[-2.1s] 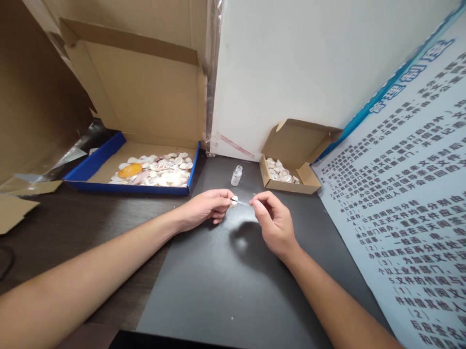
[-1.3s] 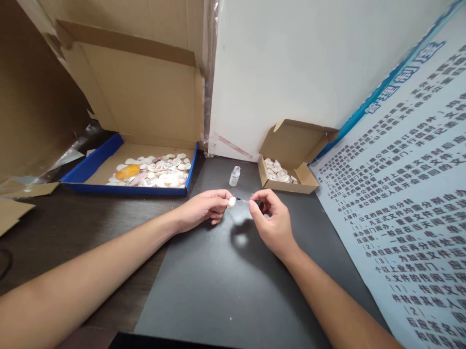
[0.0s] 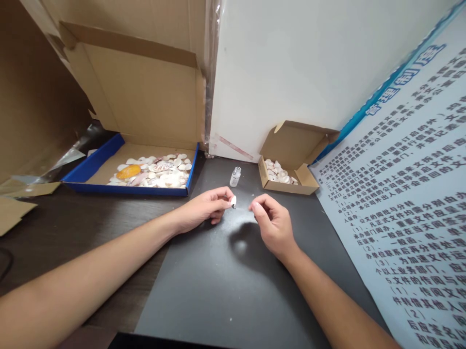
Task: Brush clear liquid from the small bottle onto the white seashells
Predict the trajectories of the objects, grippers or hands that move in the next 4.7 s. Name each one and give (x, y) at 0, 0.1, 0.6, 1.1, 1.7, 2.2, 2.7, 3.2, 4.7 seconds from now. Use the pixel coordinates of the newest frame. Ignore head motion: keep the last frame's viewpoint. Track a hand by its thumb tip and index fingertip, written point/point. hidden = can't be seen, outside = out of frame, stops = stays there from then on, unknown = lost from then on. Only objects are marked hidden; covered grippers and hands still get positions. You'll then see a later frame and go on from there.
left hand: (235, 205)/(230, 205) (234, 206)/(230, 206) (233, 205)/(230, 205) (232, 204)/(229, 204) (226, 206)/(226, 204) (224, 205)/(224, 205) (225, 206)/(223, 204) (228, 207)/(226, 205) (232, 206)/(228, 205)
right hand: (254, 204)/(252, 214) (254, 203)/(252, 212) (254, 202)/(251, 207) (251, 203)/(252, 205) stops

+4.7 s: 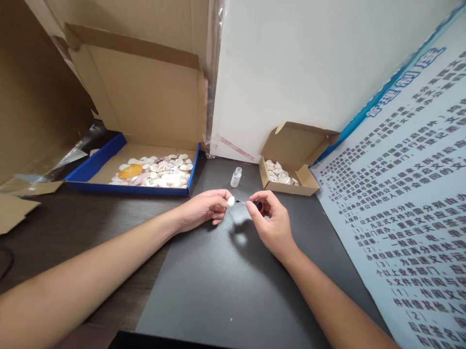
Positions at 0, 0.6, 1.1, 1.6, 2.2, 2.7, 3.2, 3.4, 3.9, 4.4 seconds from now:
right hand: (249, 203)/(251, 204) (250, 201)/(252, 204) (249, 203)/(252, 211) (250, 203)/(256, 202) stops

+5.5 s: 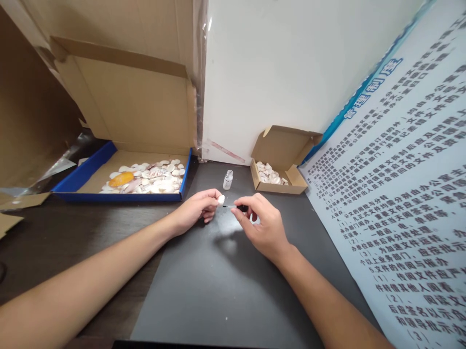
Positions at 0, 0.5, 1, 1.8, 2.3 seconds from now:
small brush with black cap handle: (236, 207) (236, 202) (232, 203) (227, 203) (226, 203)
right hand: (235, 210)/(234, 208) (239, 209)/(235, 204) (236, 211)/(231, 205) (228, 221)/(222, 212) (226, 220)/(220, 212)

